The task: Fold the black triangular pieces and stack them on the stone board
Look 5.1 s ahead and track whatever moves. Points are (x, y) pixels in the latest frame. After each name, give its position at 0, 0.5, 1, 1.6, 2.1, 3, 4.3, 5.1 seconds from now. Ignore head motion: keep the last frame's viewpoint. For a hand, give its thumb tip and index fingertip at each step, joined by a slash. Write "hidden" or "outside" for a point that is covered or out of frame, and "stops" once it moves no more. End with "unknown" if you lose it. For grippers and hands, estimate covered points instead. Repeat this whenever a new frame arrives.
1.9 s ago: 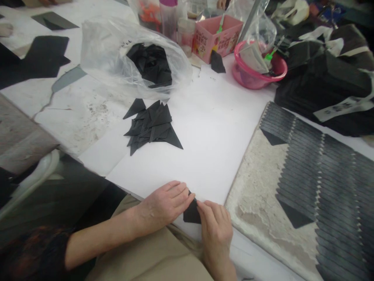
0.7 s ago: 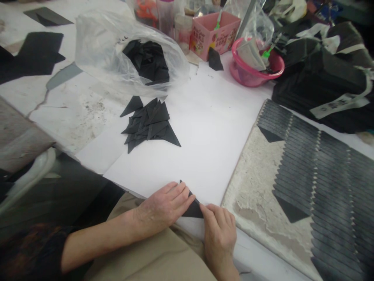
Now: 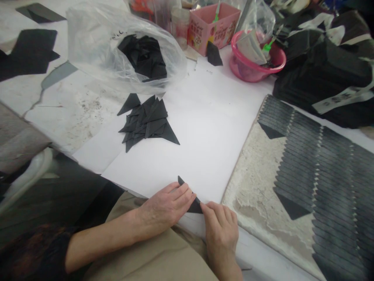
black triangular piece: (193, 203) (194, 201) (191, 195) (190, 192) (187, 190) (188, 192) (190, 194) (191, 211)
left hand: (187, 204)/(196, 197) (191, 206)/(199, 199) (193, 211)/(202, 204) (194, 214)/(204, 206) (198, 217)/(206, 210) (197, 219)/(208, 211) (194, 215)/(203, 210) (183, 201)/(176, 204)
right hand: (207, 213)/(201, 206) (210, 215)/(205, 211) (212, 219)/(205, 210) (214, 220)/(207, 214) (214, 221)/(210, 216) (215, 224)/(211, 215) (210, 217)/(210, 220) unknown

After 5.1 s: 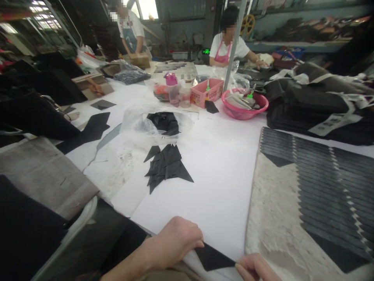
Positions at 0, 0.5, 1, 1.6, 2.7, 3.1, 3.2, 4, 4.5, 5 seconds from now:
black triangular piece: (213, 258) (210, 244) hidden hidden (172, 169) stops
black triangular piece: (278, 161) (278, 161) (278, 161) (279, 160) (219, 258) (218, 260) stops
left hand: (203, 245)/(197, 250) (192, 229)/(190, 236) (160, 180)/(157, 175) (170, 193)/(173, 191) (210, 241)/(210, 245) (209, 240)/(216, 233) (209, 241)/(215, 234) (208, 240)/(213, 237) stops

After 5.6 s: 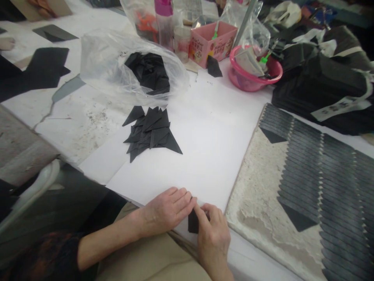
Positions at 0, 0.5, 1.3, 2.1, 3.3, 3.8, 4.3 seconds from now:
black triangular piece: (193, 221) (195, 218) (195, 220) (198, 221) hidden hidden (203, 218)
left hand: (187, 207)/(193, 202) (184, 208)/(193, 200) (185, 210)/(195, 203) (191, 216)/(199, 210) unknown
right hand: (200, 213)/(193, 201) (205, 217)/(199, 206) (207, 220)/(201, 210) (211, 226)/(204, 214) unknown

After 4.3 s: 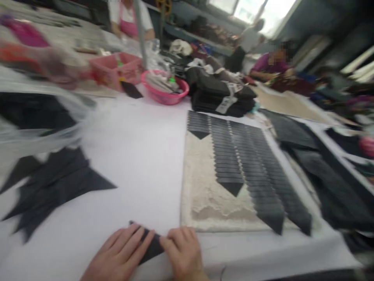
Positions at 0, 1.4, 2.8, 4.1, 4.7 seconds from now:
black triangular piece: (150, 244) (104, 253) (101, 247) (99, 248) (104, 248)
left hand: (142, 260)/(155, 234) (148, 252)/(156, 237) (151, 256)/(163, 242) (154, 257)/(165, 242) (147, 258)/(156, 244)
right hand: (159, 243)/(158, 242) (169, 248)/(161, 243) (173, 249)/(167, 248) (183, 253)/(173, 247) (172, 249)/(170, 242)

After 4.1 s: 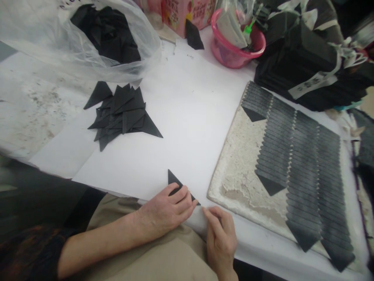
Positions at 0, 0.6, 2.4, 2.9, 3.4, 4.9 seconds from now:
black triangular piece: (178, 185) (182, 188) (146, 121) stops
black triangular piece: (254, 115) (254, 115) (254, 115) (251, 113) (250, 111) (182, 203)
right hand: (210, 217)/(203, 209) (203, 210)/(201, 204) (227, 166)/(223, 169) (255, 113)/(259, 109) (252, 110)/(258, 108) (190, 198)/(185, 189)

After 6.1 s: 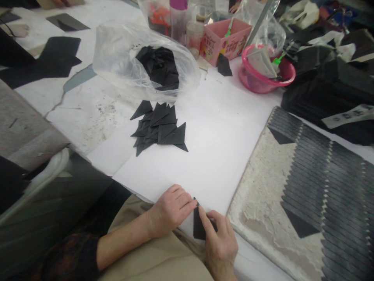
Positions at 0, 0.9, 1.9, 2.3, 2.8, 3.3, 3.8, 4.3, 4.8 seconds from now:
black triangular piece: (199, 223) (198, 222) (199, 222) (199, 220) (199, 219) (200, 219) (201, 221) (203, 222) (207, 223)
left hand: (194, 207)/(197, 204) (193, 206)/(197, 203) (191, 200)/(192, 200) (190, 204)/(195, 201) (190, 207)/(198, 203) (190, 207)/(198, 203) (191, 212)/(200, 207) (192, 214)/(202, 208) (194, 218)/(205, 211)
right hand: (208, 223)/(201, 207) (208, 222)/(200, 207) (209, 221)/(201, 206) (207, 219)/(200, 205) (208, 218)/(200, 205) (209, 221)/(203, 210) (209, 222)/(203, 209) (212, 228)/(206, 216) (216, 231)/(211, 225)

